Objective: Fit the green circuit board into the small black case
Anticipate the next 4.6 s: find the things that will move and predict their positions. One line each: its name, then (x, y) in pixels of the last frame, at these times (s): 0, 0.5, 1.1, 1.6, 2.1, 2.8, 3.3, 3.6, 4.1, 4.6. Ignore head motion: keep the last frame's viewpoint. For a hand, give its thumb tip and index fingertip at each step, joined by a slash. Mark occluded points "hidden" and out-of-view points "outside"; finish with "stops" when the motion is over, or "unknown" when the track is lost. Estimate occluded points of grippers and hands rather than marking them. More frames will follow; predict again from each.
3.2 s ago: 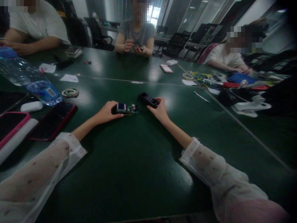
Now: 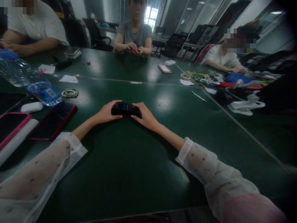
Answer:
small black case cover: (128, 109) (128, 109) (129, 109) (137, 99) (143, 102) (143, 103) (136, 100) (129, 105) (129, 106) (127, 108)
right hand: (133, 116)/(132, 105) (133, 116)/(134, 104) (133, 116)/(134, 106) (140, 107)/(145, 98) (144, 105)/(149, 100) (144, 108)/(148, 100) (140, 108)/(144, 95) (136, 113)/(137, 98) (135, 114)/(135, 99) (135, 114)/(135, 100)

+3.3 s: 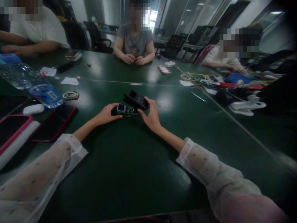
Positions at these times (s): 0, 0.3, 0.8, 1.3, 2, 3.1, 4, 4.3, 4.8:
small black case cover: (136, 101) (129, 106) (129, 107) (127, 109) (128, 110) (135, 101) (150, 100) stops
right hand: (140, 109)/(144, 97) (136, 115)/(137, 99) (135, 115)/(135, 100) (135, 115)/(135, 102) (134, 118)/(133, 104) (138, 110)/(143, 98) (150, 106)/(156, 99) stops

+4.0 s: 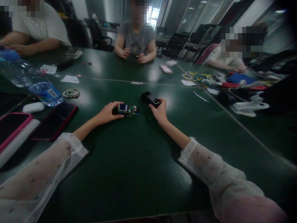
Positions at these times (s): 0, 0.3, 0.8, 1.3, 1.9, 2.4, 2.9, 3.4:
small black case cover: (151, 100) (151, 100) (151, 100) (150, 100) (152, 93) (134, 101) (131, 105) (129, 109)
right hand: (151, 105)/(157, 99) (151, 105)/(158, 98) (151, 105)/(157, 98) (150, 106)/(157, 99) (152, 101)/(160, 92) (139, 110)/(143, 97) (136, 113)/(138, 100) (136, 114)/(138, 100)

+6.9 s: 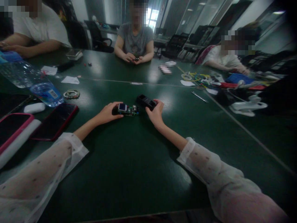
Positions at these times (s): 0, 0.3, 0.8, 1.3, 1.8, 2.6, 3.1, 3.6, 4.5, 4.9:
small black case cover: (147, 102) (147, 102) (146, 102) (147, 103) (149, 96) (131, 105) (130, 107) (130, 108) (129, 111) (130, 111)
right hand: (148, 108)/(154, 100) (148, 108)/(154, 100) (148, 108)/(154, 100) (147, 108)/(154, 99) (148, 103)/(155, 95) (137, 112)/(139, 98) (134, 115)/(135, 101) (135, 116)/(135, 103) (135, 117)/(134, 106) (135, 117)/(134, 105)

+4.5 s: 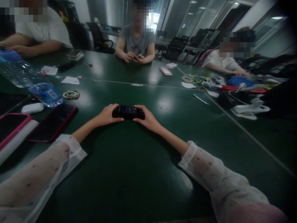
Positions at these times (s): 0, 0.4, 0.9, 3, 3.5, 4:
small black case cover: (129, 112) (130, 112) (130, 112) (146, 103) stops
right hand: (135, 119)/(134, 107) (136, 119)/(135, 107) (135, 119)/(135, 107) (147, 109)/(152, 101) stops

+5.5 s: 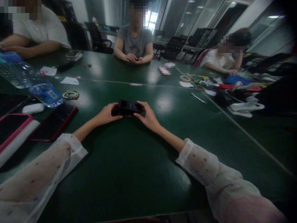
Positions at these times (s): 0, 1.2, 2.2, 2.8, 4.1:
small black case cover: (130, 107) (128, 110) (130, 108) (144, 101) (142, 104)
right hand: (135, 114)/(137, 102) (134, 117)/(134, 105) (135, 115)/(137, 104) (144, 107)/(151, 100) (142, 111)/(147, 102)

